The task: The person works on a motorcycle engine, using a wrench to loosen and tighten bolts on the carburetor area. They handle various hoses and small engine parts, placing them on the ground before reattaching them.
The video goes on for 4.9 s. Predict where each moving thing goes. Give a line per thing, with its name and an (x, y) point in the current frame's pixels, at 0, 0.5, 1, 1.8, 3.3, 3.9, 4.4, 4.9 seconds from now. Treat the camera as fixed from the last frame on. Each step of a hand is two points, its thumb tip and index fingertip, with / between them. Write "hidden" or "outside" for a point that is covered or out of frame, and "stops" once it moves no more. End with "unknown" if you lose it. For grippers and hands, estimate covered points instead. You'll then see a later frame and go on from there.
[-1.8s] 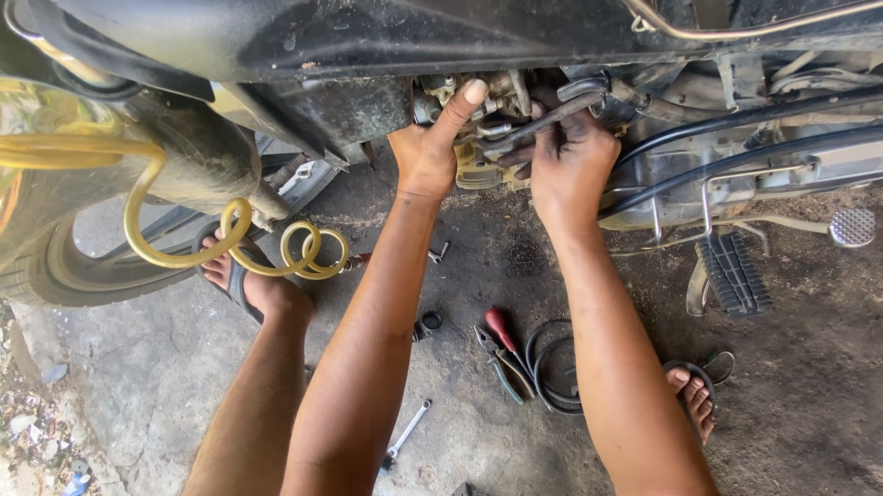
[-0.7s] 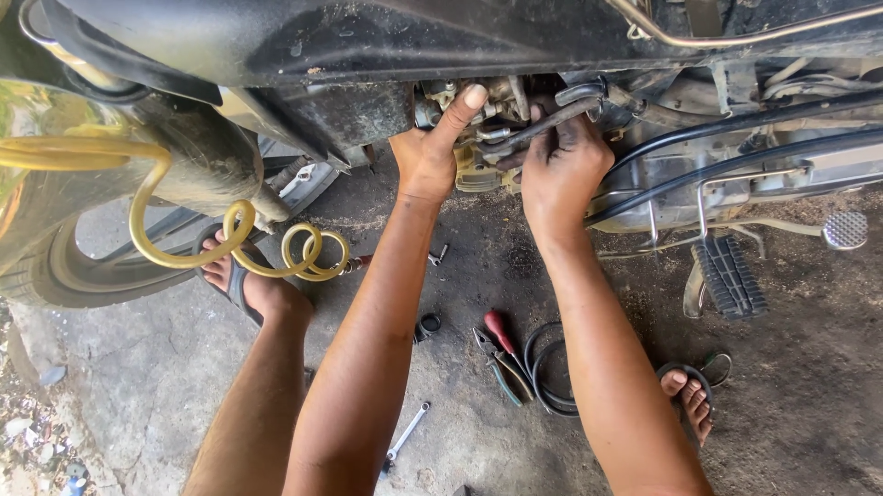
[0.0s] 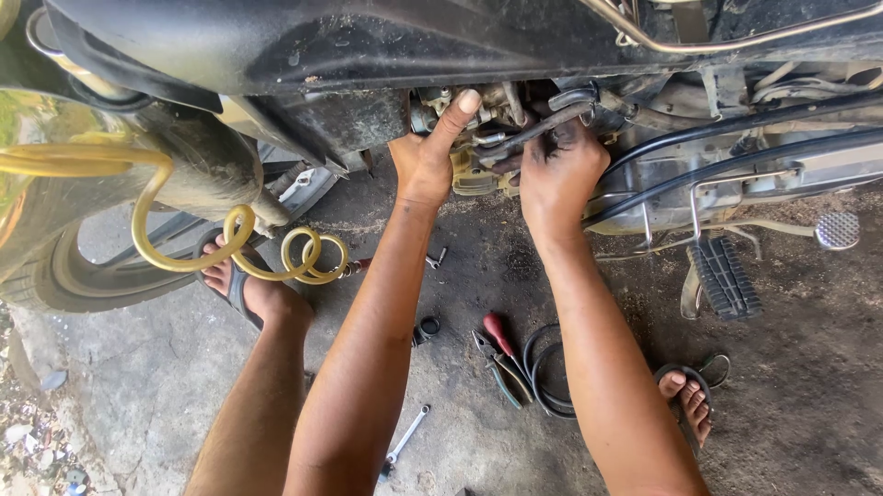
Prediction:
left hand: (472, 101)/(448, 75) (418, 107)/(418, 82) (423, 95)/(418, 75) stops

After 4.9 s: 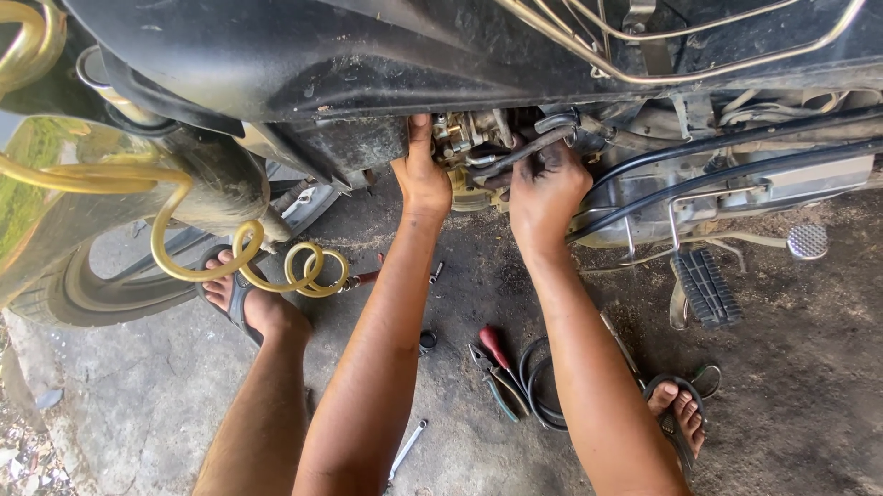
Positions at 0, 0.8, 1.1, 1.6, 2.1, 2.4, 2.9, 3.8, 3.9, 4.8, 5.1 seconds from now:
left hand: (419, 114)/(415, 96) (419, 114)/(413, 92) (416, 111)/(414, 91) (415, 112)/(412, 91) (419, 110)/(410, 90) (419, 112)/(412, 92) (421, 110)/(412, 92) (392, 128)/(411, 88) (383, 141)/(405, 100) (324, 186)/(344, 173) (320, 191)/(339, 179)

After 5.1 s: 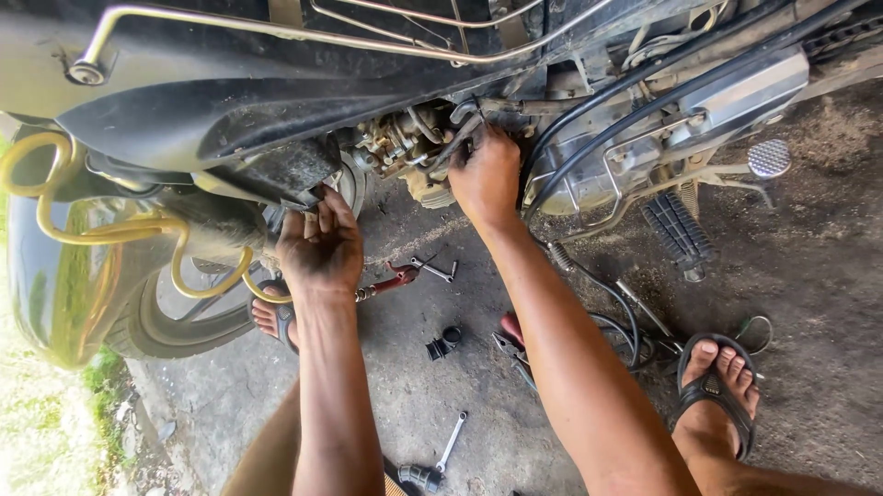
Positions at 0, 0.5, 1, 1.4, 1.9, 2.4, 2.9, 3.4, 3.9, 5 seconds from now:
red-handled screwdriver: (512, 327) (512, 327) (512, 327) (512, 327) (512, 327) (512, 327) (512, 327) (512, 327) (521, 332) (445, 415)
green-handled pliers: (515, 355) (515, 355) (515, 355) (515, 355) (515, 355) (515, 355) (515, 355) (515, 355) (515, 354) (473, 418)
black rubber elbow hose: (443, 343) (443, 343) (443, 343) (443, 343) (443, 343) (443, 343) (443, 343) (443, 343) (436, 332) (440, 271)
left hand: (294, 206)/(305, 193) (295, 186)/(310, 176) (353, 147)/(366, 161) (365, 154)/(374, 141) (314, 173)/(319, 150) (297, 198)/(313, 201) (329, 193)/(341, 195) (434, 307)/(440, 306) (452, 351)/(445, 309) (350, 306)/(353, 301)
right hand: (452, 140)/(455, 131) (456, 137)/(459, 129) (461, 132)/(468, 120) (461, 134)/(465, 121) (464, 145)/(469, 131) (464, 142)/(468, 129) (465, 146)/(464, 128) (465, 285)/(462, 278) (503, 339)/(520, 323) (453, 436)/(432, 404)

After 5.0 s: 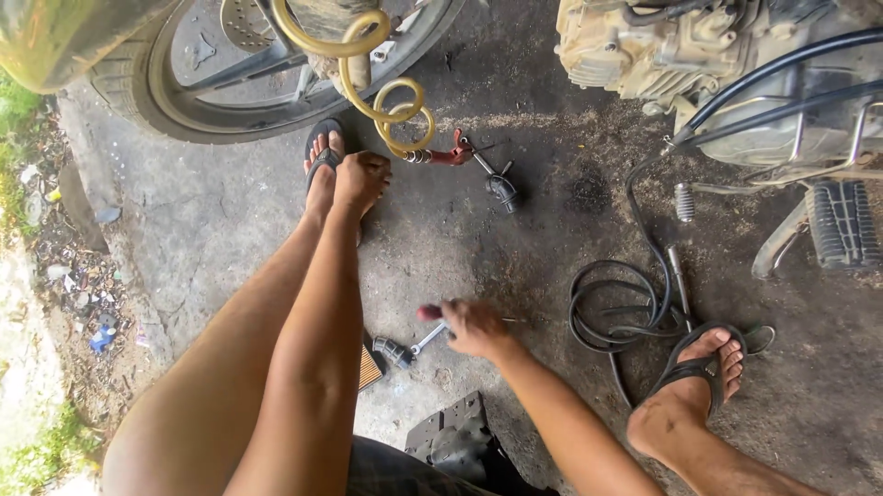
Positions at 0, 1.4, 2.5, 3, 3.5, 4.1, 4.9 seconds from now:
red-handled screwdriver: (450, 313) (482, 274) (520, 266) stops
green-handled pliers: (479, 322) (481, 302) (513, 277) stops
silver combination wrench: (429, 338) (482, 233) (526, 223) stops
orange rectangular air filter: (368, 366) (368, 366) (368, 366) (368, 366) (142, 390) (236, 378) (415, 307)
metal ring hose clamp: (313, 349) (313, 349) (313, 349) (313, 349) (313, 349) (325, 345) (449, 297)
ribbed black rubber tube: (393, 351) (393, 351) (393, 351) (393, 351) (404, 293) (346, 274) (622, 193)
ribbed black rubber tube: (342, 271) (342, 271) (342, 271) (342, 271) (342, 271) (348, 255) (639, 180)
left hand: (386, 168)/(388, 164) (516, 180)/(521, 161) (208, 359)/(211, 345) (341, 355)/(292, 354) (271, 348)/(209, 371) (341, 355)/(309, 343) (431, 299)/(384, 264)
right hand: (454, 333)/(440, 299) (478, 276)/(492, 262) (504, 227)/(504, 215) (303, 208)/(253, 144) (298, 222)/(248, 153) (288, 225)/(235, 156) (589, 179)/(601, 200)

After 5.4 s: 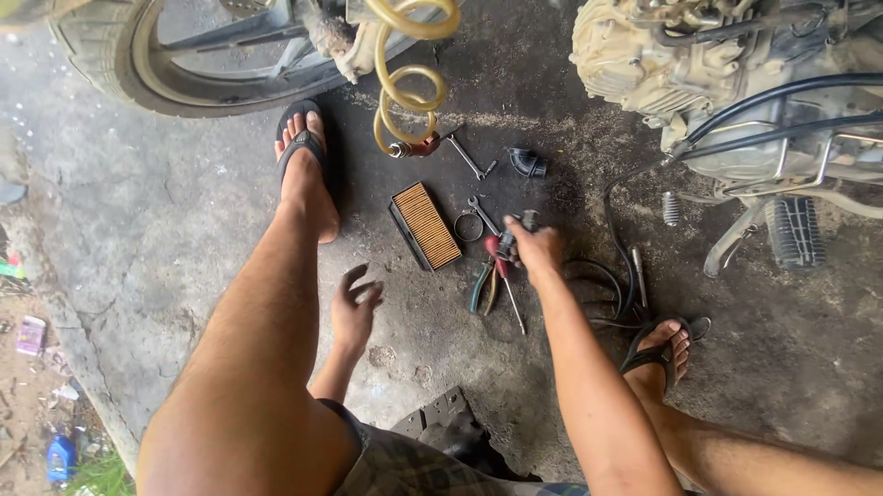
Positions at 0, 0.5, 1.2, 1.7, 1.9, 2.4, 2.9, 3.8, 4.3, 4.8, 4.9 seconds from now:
red-handled screwdriver: (502, 270) (502, 270) (502, 281) (439, 277) stops
ribbed black rubber tube: (509, 242) (463, 220) stops
ribbed black rubber tube: (527, 225) (498, 195) stops
long black hoses: (766, 96) (766, 96) (766, 96) (766, 96) (766, 96) (804, 86) (869, 73) outside outside outside outside
right hand: (510, 221)/(517, 237) (490, 227)/(497, 220) (478, 292)/(514, 274) (508, 306)/(532, 286) (547, 302)/(571, 288) (644, 174)/(643, 148) (684, 125)/(680, 81) (702, 150)/(679, 132) (678, 155)/(670, 132) (674, 143)/(663, 118) (677, 147)/(665, 122)

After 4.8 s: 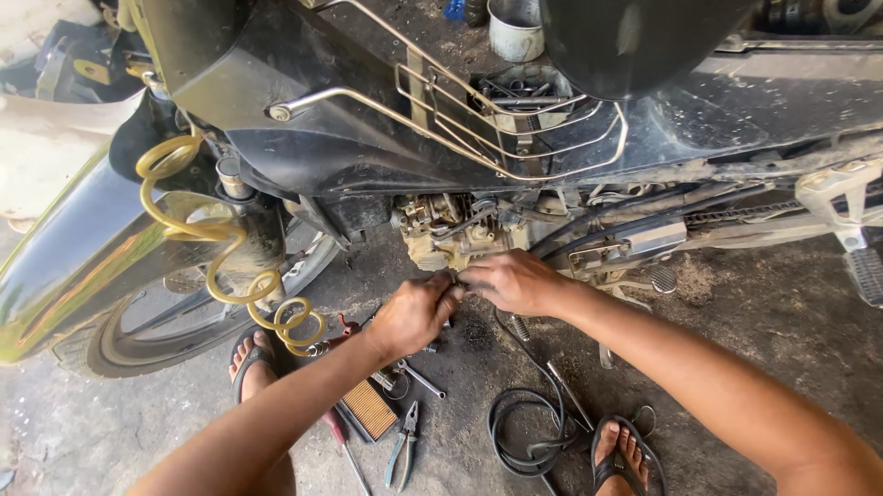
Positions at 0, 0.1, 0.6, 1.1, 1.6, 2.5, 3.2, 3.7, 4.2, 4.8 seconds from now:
left hand: (455, 284)/(448, 294) (461, 294)/(449, 286) (450, 279)/(453, 305) (454, 278)/(448, 296) (453, 283)/(447, 292) (451, 267)/(440, 290) (449, 258)/(439, 289) (448, 249)/(438, 277) (444, 258)/(433, 290) (447, 254)/(438, 285)

